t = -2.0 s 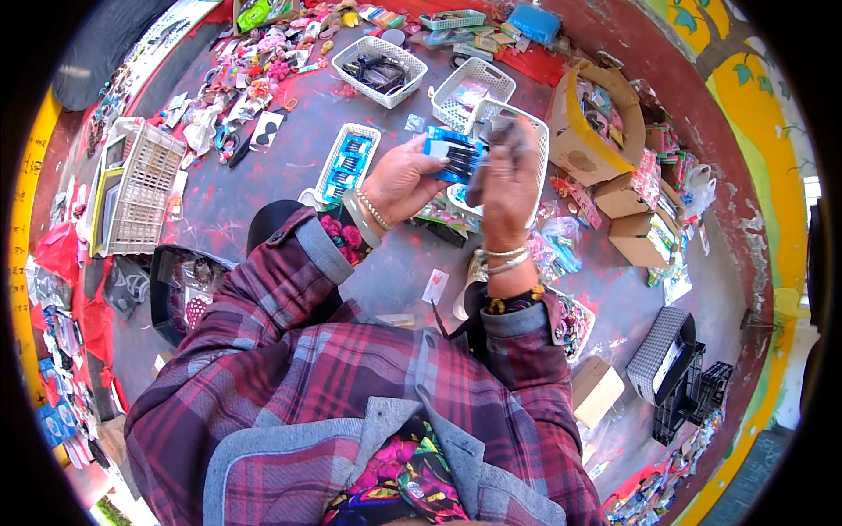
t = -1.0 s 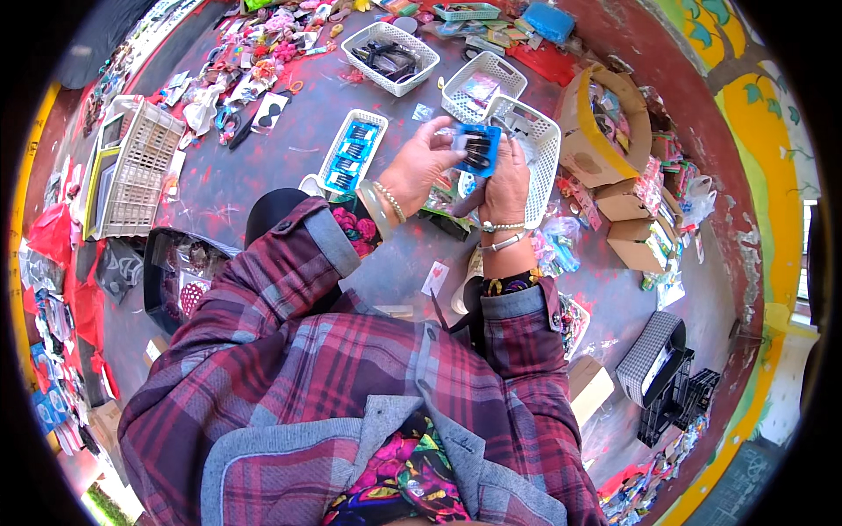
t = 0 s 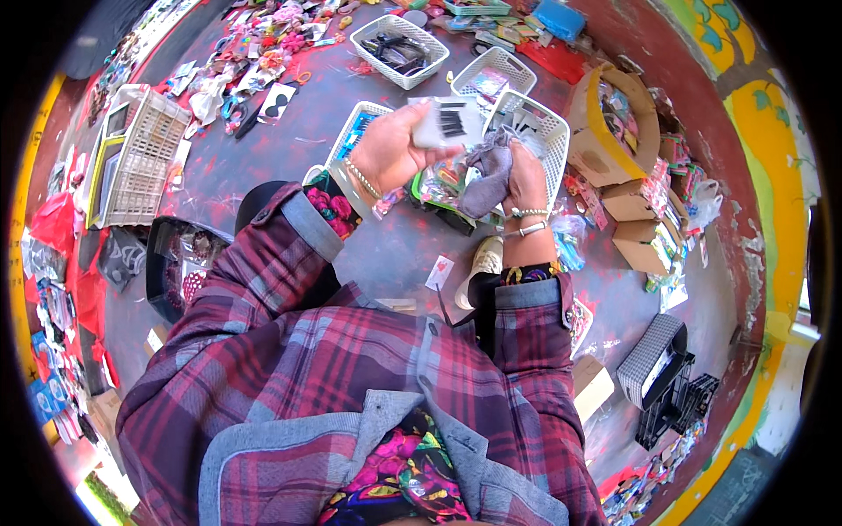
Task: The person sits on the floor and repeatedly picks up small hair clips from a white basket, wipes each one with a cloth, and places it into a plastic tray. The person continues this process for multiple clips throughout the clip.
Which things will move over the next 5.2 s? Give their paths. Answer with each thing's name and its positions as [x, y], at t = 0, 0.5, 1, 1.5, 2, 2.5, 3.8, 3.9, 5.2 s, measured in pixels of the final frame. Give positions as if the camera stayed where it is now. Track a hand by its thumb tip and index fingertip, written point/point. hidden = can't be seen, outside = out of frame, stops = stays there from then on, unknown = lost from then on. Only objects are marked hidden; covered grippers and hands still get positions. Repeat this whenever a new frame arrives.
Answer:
grey-purple cloth: [487, 171] [434, 208] [438, 216] [441, 210] [436, 224] [444, 238] [525, 183] [554, 173] [476, 133]
blue card of black hair clips: [446, 122] [351, 135] [355, 143] hidden hidden hidden hidden hidden hidden
left hand: [425, 106]/[446, 103] [344, 140]/[345, 133] [364, 147]/[359, 137] [365, 145]/[359, 140] [512, 157]/[522, 150] [498, 170]/[521, 165] [479, 103]/[496, 105] [474, 108]/[492, 110] [462, 124]/[480, 122]
right hand: [513, 138]/[498, 138] [443, 177]/[435, 182] [447, 191]/[436, 192] [450, 189]/[434, 191] [446, 214]/[431, 220] [456, 229]/[445, 231] [574, 165]/[558, 152] [590, 168]/[576, 151] [481, 135]/[491, 115]

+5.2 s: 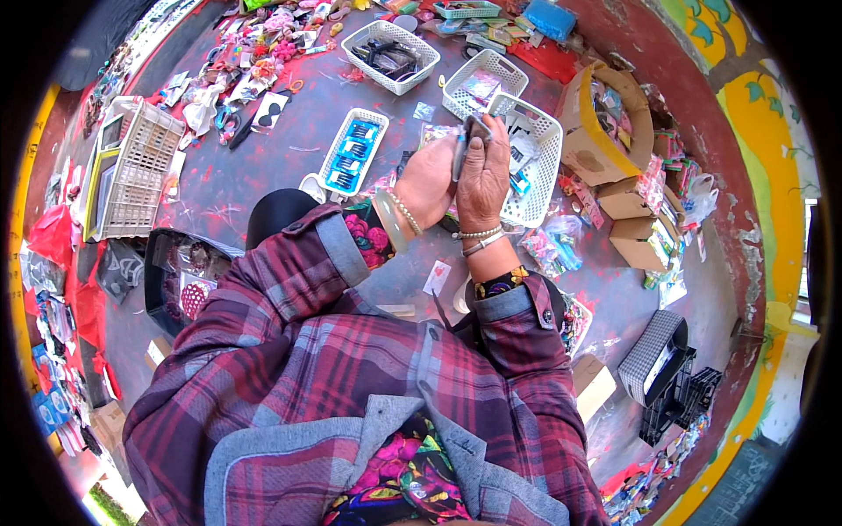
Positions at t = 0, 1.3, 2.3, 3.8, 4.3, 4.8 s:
grey-purple cloth: [468, 138] [454, 182] [433, 213] [446, 254] [471, 231] [501, 141]
blue card of black hair clips: hidden [340, 118] [343, 175] hidden hidden hidden
blue card of black hair clips: hidden hidden hidden hidden [502, 124] [487, 141]
left hand: [454, 129]/[472, 126] [338, 125]/[332, 115] [360, 175]/[339, 171] [497, 162]/[512, 156] [496, 119]/[504, 118] [494, 154]/[513, 135]
right hand: [473, 140]/[483, 120] [478, 154]/[458, 153] [451, 185]/[434, 189] [459, 239]/[445, 233] [488, 207]/[469, 207] [514, 157]/[522, 129]

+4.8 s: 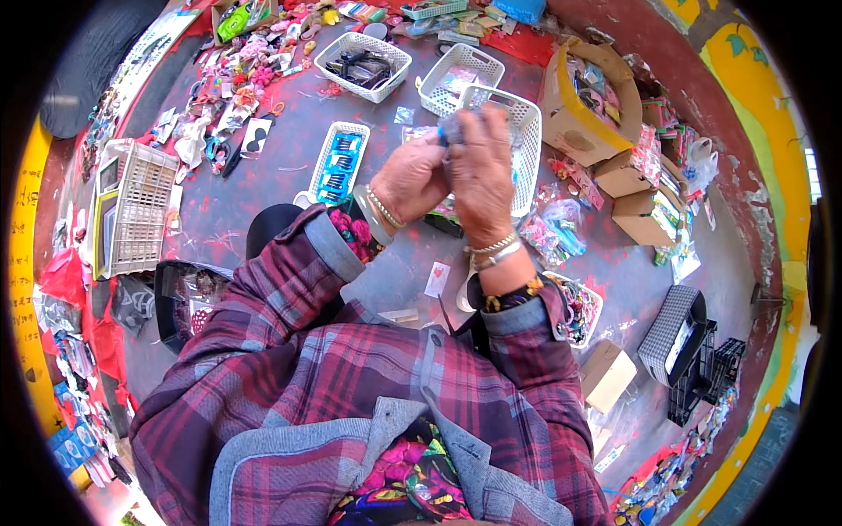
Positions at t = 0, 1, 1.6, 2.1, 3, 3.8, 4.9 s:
grey-purple cloth: [454, 131] [475, 167] [425, 144] [437, 128] [465, 168] [413, 210] [468, 178]
blue card of black hair clips: [443, 134] [458, 136] [460, 133] [428, 123] [376, 110] [333, 178] hidden
left hand: [452, 146]/[470, 124] [434, 141]/[441, 129] [419, 118]/[443, 131] [429, 133]/[455, 131] [353, 108]/[379, 104] [334, 183]/[332, 175] [402, 108]/[420, 110]
right hand: [470, 145]/[474, 115] [493, 130]/[480, 122] [426, 154]/[431, 131] [450, 138]/[456, 111] [480, 142]/[470, 139] [421, 181]/[407, 183] [493, 152]/[472, 138]

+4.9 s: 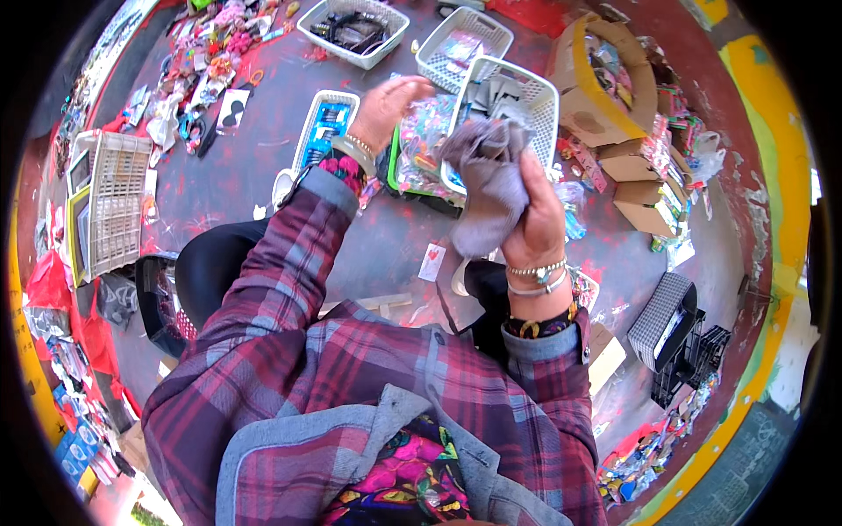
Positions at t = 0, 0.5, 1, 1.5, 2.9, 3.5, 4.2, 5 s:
grey-purple cloth: [485, 181] [502, 174] [453, 224] [482, 247] [461, 156] [473, 136] [629, 178] [620, 177]
left hand: [400, 82]/[421, 84] [462, 138]/[482, 134] [399, 110]/[420, 134] [447, 258]/[477, 221] [431, 123]/[471, 132] [460, 183]/[470, 155] [453, 139]/[455, 134] [489, 153]/[483, 151]
right hand: [519, 153]/[492, 131] [549, 150]/[519, 134] [523, 217]/[497, 191] [513, 208]/[487, 195] [501, 138]/[476, 116] [510, 149]/[467, 127] [674, 206]/[654, 158] [659, 185]/[641, 154]

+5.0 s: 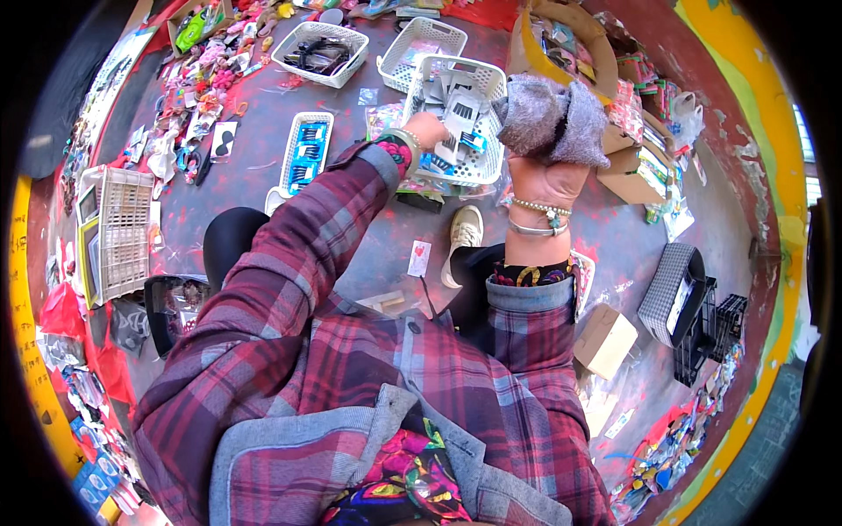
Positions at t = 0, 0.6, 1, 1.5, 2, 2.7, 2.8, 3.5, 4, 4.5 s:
grey-purple cloth: [553, 121] [490, 102] [390, 104] [411, 137] [409, 126] [371, 106] [370, 100] [388, 144] [360, 175] [349, 187]
blue card of black hair clips: hidden [366, 116] [368, 106] [371, 91] [403, 93] [342, 105] [335, 106] [292, 119] [293, 180] [310, 185]
left hand: [450, 141]/[445, 141] [369, 119]/[386, 89] [365, 96]/[401, 87] [318, 79]/[364, 61] [350, 80]/[378, 73] [385, 138]/[386, 105] [383, 140]/[385, 112] [285, 113]/[298, 107] [279, 181]/[278, 178] [298, 186]/[298, 183]
right hand: [593, 118]/[569, 94] [535, 104]/[525, 80] [386, 114]/[392, 82] [422, 101]/[419, 89] [423, 99]/[432, 77] [372, 124]/[373, 88] [376, 117]/[377, 85] [396, 112]/[392, 129] [360, 144]/[365, 152] [346, 166]/[351, 169]

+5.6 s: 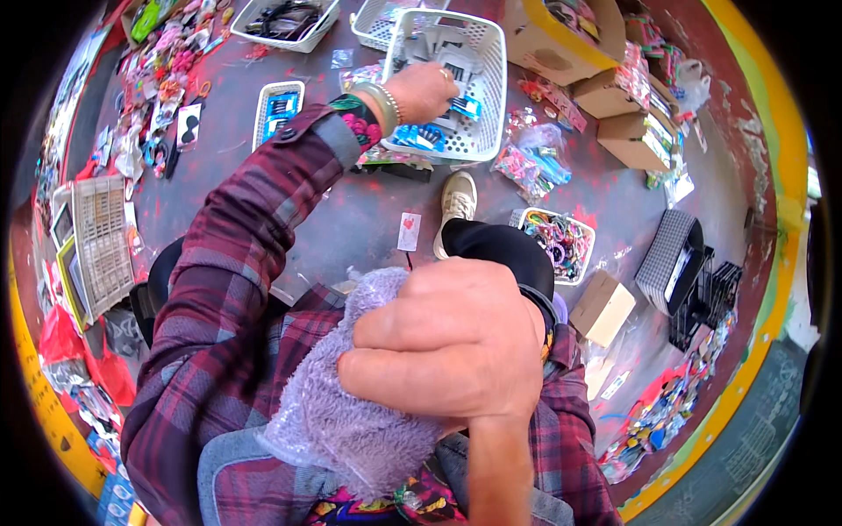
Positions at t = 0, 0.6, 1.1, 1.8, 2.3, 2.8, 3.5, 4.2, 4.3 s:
grey-purple cloth: [342, 401] [402, 406] [454, 140] [356, 80] [417, 74] [391, 57] [372, 147] [325, 95] [328, 84]
blue card of black hair clips: hidden hidden [365, 36] [335, 102] [345, 96] [359, 134] [338, 74] [314, 72] [311, 72]
left hand: [442, 98]/[451, 89] [457, 104]/[458, 101] [354, 43]/[372, 28] [305, 77]/[351, 84] [318, 83]/[356, 65] [343, 110]/[370, 94] [285, 68]/[328, 39] [324, 72]/[347, 62] [313, 73]/[337, 58]
right hand: [433, 500]/[357, 379] [429, 433]/[409, 418] [504, 95]/[475, 75] [373, 123]/[353, 89] [419, 75]/[425, 39] [391, 62]/[396, 49] [358, 103]/[348, 111] [336, 108]/[333, 68] [342, 98]/[343, 59]

